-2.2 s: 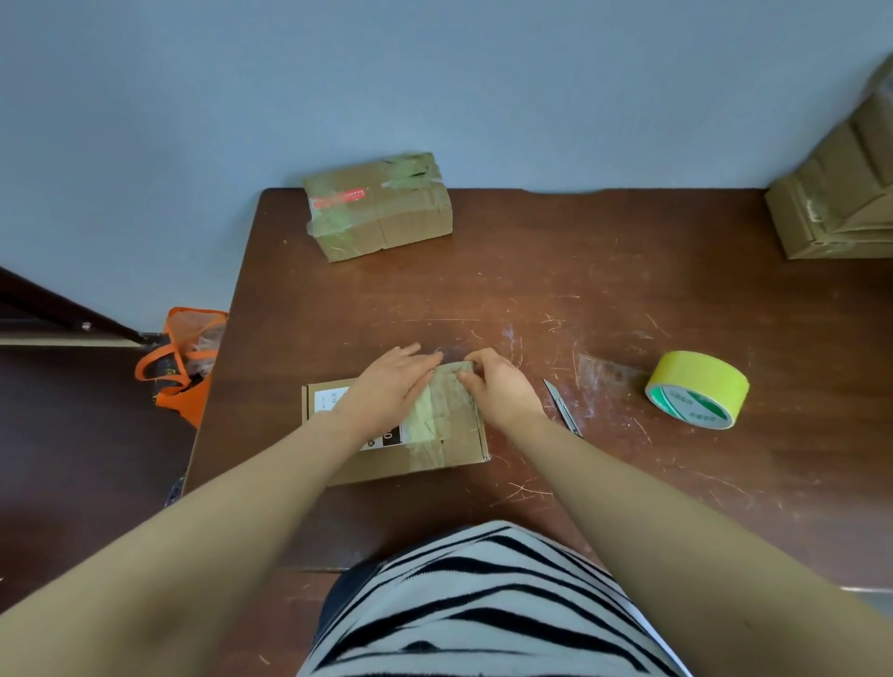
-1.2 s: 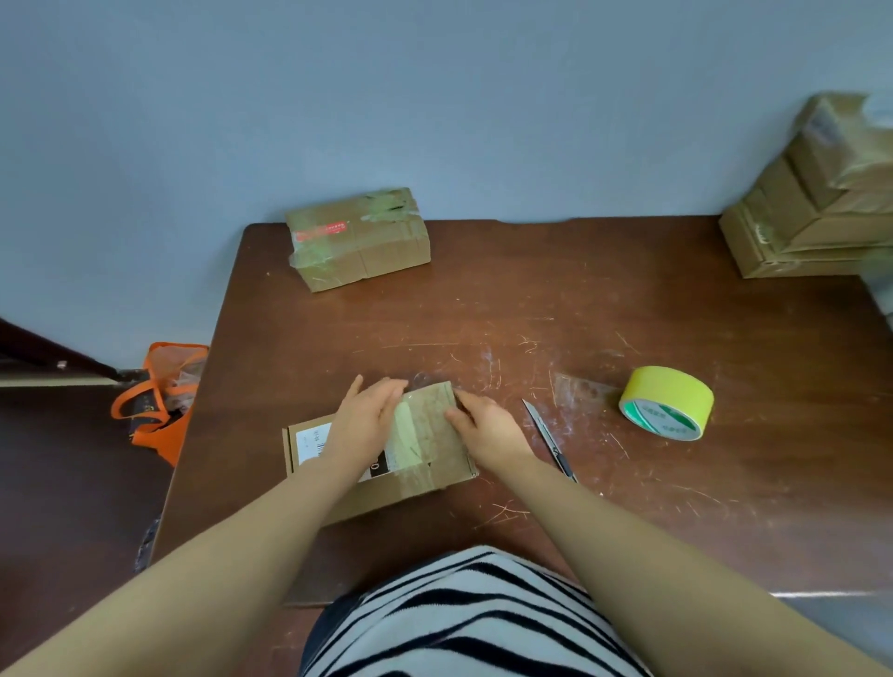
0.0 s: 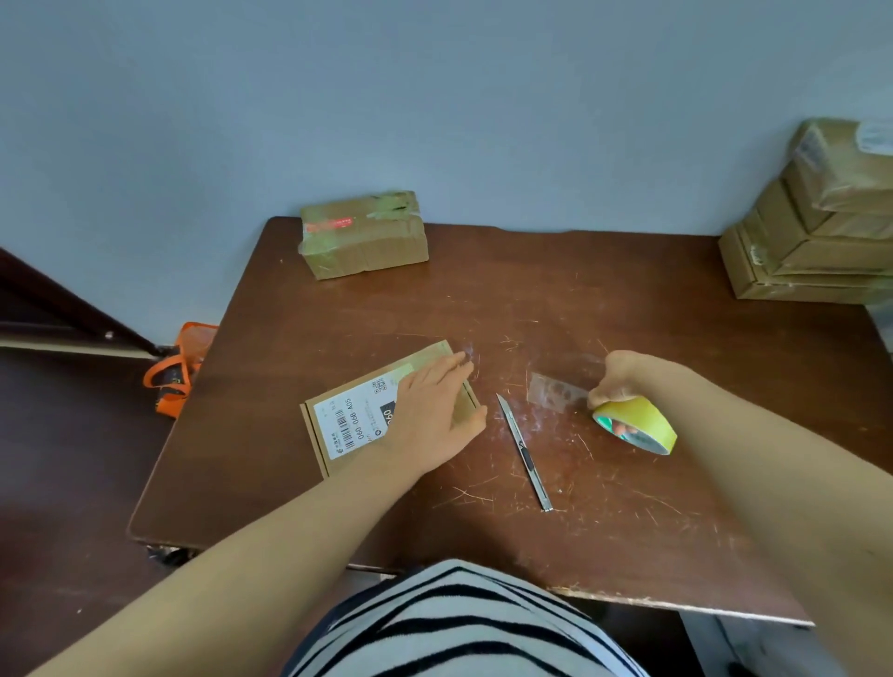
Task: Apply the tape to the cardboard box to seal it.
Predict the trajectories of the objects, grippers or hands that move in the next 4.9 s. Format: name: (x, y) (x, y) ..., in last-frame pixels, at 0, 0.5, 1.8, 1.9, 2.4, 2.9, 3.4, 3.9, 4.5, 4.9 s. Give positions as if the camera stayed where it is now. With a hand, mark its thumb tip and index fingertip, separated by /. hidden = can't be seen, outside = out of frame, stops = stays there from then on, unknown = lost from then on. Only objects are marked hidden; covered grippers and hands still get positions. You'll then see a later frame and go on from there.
yellow tape roll: (635, 422) (639, 430) (646, 463) (649, 457) (714, 469) (680, 431) stops
metal utility knife: (525, 452) (525, 452) (525, 452) (525, 452) (525, 452) (525, 452) (525, 452) (519, 475) (580, 440) (561, 458)
left hand: (487, 402)/(473, 353) (503, 394)/(499, 368) (507, 321)/(504, 327) (510, 321)/(505, 326) (545, 355)/(542, 356) (527, 362)/(531, 367) (529, 362)/(528, 371) (531, 369)/(527, 379) (528, 379)/(524, 369) (529, 375)/(528, 365)
right hand: (594, 404)/(607, 397) (594, 411)/(611, 417) (629, 402)/(636, 374) (651, 398)/(658, 390) (669, 395)/(692, 413) (581, 453)/(603, 403) (533, 445)/(572, 409) (534, 498)/(544, 475) (583, 444)/(573, 465) (561, 461)/(563, 479)

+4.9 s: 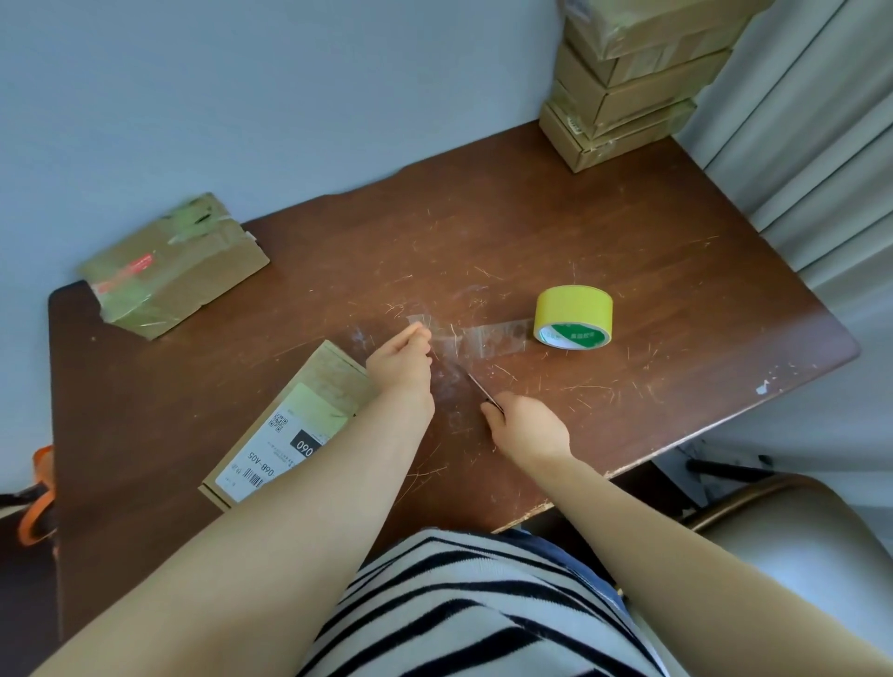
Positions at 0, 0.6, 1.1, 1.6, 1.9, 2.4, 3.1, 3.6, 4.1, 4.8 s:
metal utility knife: (487, 395) (470, 417) stops
strip of clear tape: hidden (412, 320) (351, 370) (342, 421) (343, 412) (351, 417) (349, 410) (334, 405) (327, 404) hidden
left hand: (423, 334)/(418, 324) (389, 307)/(388, 306) (312, 354)/(309, 360) (304, 415)/(304, 410) (307, 403)/(307, 391) (324, 394)/(329, 397) (321, 395)/(327, 391) (320, 395)/(328, 400) (315, 390)/(287, 385) (353, 418)/(327, 373)
right hand: (489, 397)/(498, 411) (454, 330)/(462, 323) (368, 379)/(381, 382) (364, 419)/(371, 417) (356, 415)/(374, 423) (365, 425)/(377, 434) (368, 408)/(389, 420) (344, 466)/(336, 400) (344, 466)/(334, 398) (387, 440)/(336, 394)

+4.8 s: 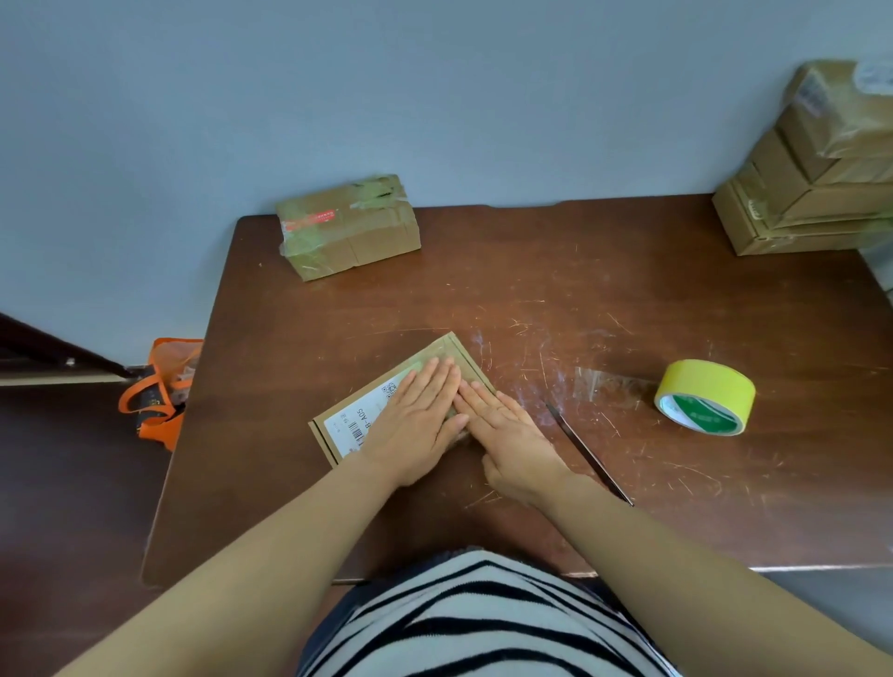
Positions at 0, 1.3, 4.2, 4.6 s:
yellow tape roll: (705, 398) (705, 398) (712, 406) (688, 410)
left hand: (464, 413)/(453, 363) (469, 435)/(445, 385) (521, 385)/(514, 319) (581, 386)/(580, 412)
right hand: (484, 445)/(454, 385) (494, 439)/(454, 385) (661, 408)/(640, 360) (650, 377)/(637, 376)

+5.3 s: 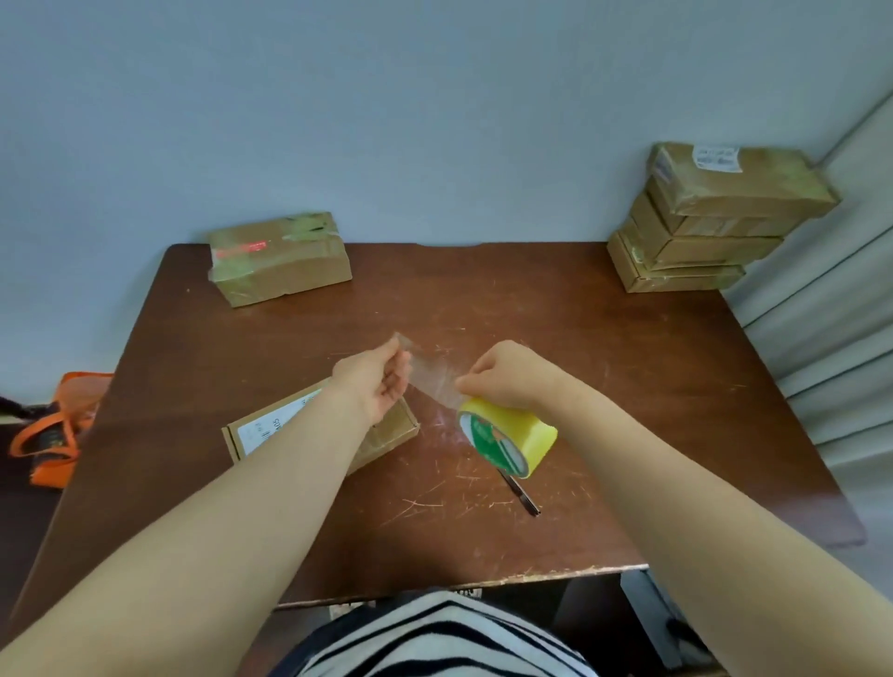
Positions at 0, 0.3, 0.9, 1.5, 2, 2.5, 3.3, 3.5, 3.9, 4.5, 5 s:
yellow tape roll: (507, 436) (435, 464) (377, 467) (389, 507) hidden hidden (387, 489) (389, 493) (390, 497) stops
left hand: (403, 339)/(406, 348) (350, 354)/(346, 357) (323, 361)/(320, 370) (322, 364)/(321, 377) (323, 360)/(322, 379) (317, 365)/(312, 380) (351, 377)/(332, 345) (370, 405)/(351, 363) (380, 442)/(371, 404) (369, 408)/(326, 362) (379, 415)/(345, 361)
right hand: (459, 382)/(473, 391) (404, 421)/(397, 411) (372, 449)/(385, 437) (391, 463)/(399, 470) (394, 466)/(405, 464) (399, 466)/(398, 460) (401, 467)/(396, 466) (398, 466)/(396, 464) stops

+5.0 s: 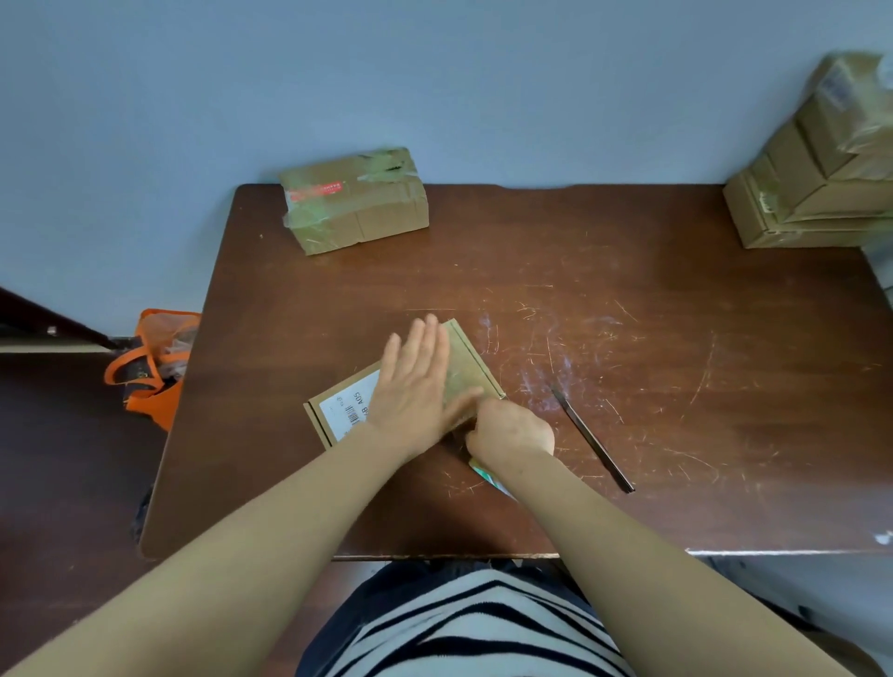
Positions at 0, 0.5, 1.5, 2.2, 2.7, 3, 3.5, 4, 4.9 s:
flat cardboard box with white label: (405, 398) (405, 398) (414, 376) (394, 389) (374, 371) (368, 360) (378, 355) (373, 357) (375, 366)
yellow tape roll: (494, 475) (495, 475) (466, 379) (461, 412) (434, 355) (408, 320) (474, 439) (469, 439) (473, 432)
left hand: (474, 383)/(434, 321) (465, 421)/(458, 354) (437, 386)/(428, 319) (418, 359)/(423, 294) (377, 310)/(376, 285) (414, 397)/(356, 316) (407, 394)/(361, 315) (435, 292)/(385, 261) (412, 435)/(400, 363)
right hand: (484, 431)/(486, 434) (480, 431)/(483, 435) (437, 344)/(432, 315) (436, 361)/(462, 366) (425, 330)/(438, 317) (399, 299)/(407, 285) (445, 393)/(435, 397) (451, 396)/(442, 410) (443, 389)/(438, 398)

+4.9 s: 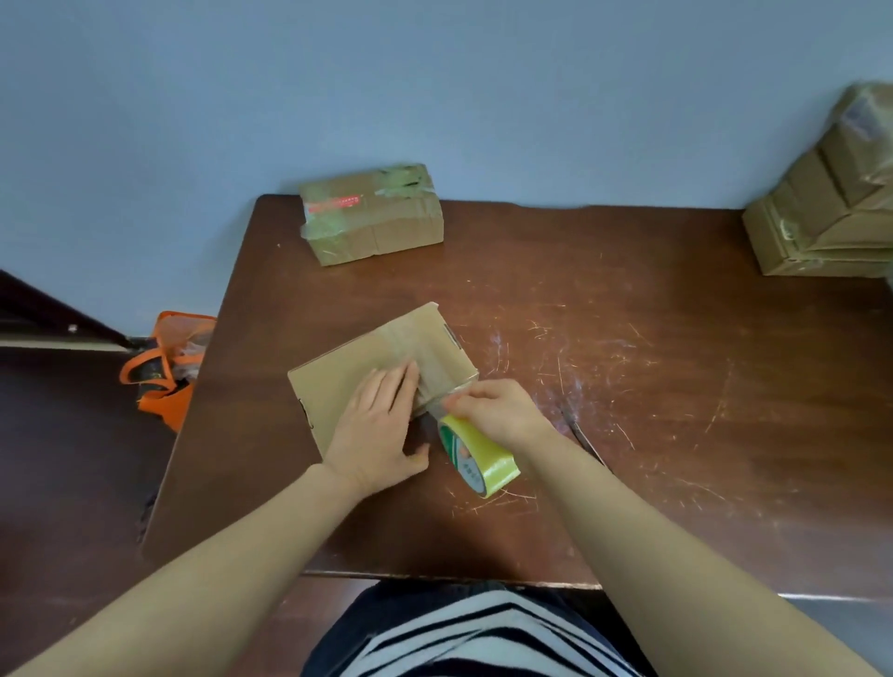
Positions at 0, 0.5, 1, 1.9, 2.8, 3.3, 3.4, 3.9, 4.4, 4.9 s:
flat cardboard box with white label: (382, 380) (368, 398) (409, 389) (392, 369) (393, 380) (411, 360) (412, 359) (407, 354) (415, 353) (415, 353)
yellow tape roll: (479, 452) (475, 411) (486, 438) (447, 430) (426, 455) (421, 437) stops
metal utility knife: (586, 444) (586, 444) (586, 444) (586, 444) (541, 386) (507, 375) (500, 366) (465, 364) (498, 339) (450, 396)
left hand: (417, 451)/(407, 377) (439, 409)/(430, 346) (437, 377)/(415, 350) (458, 374)/(426, 327) (417, 405)/(425, 328) (443, 378)/(418, 385) (436, 387)/(423, 386) (435, 399)/(419, 384) (423, 380)/(428, 383) (423, 380)/(424, 384)
right hand: (450, 406)/(444, 415) (449, 369)/(435, 359) (465, 372)/(481, 376) (470, 401)/(471, 398) (469, 386)/(489, 348) (455, 397)/(477, 371) (450, 399)/(471, 360) (441, 381)/(493, 371) (503, 327)/(491, 334) (478, 391)/(478, 397)

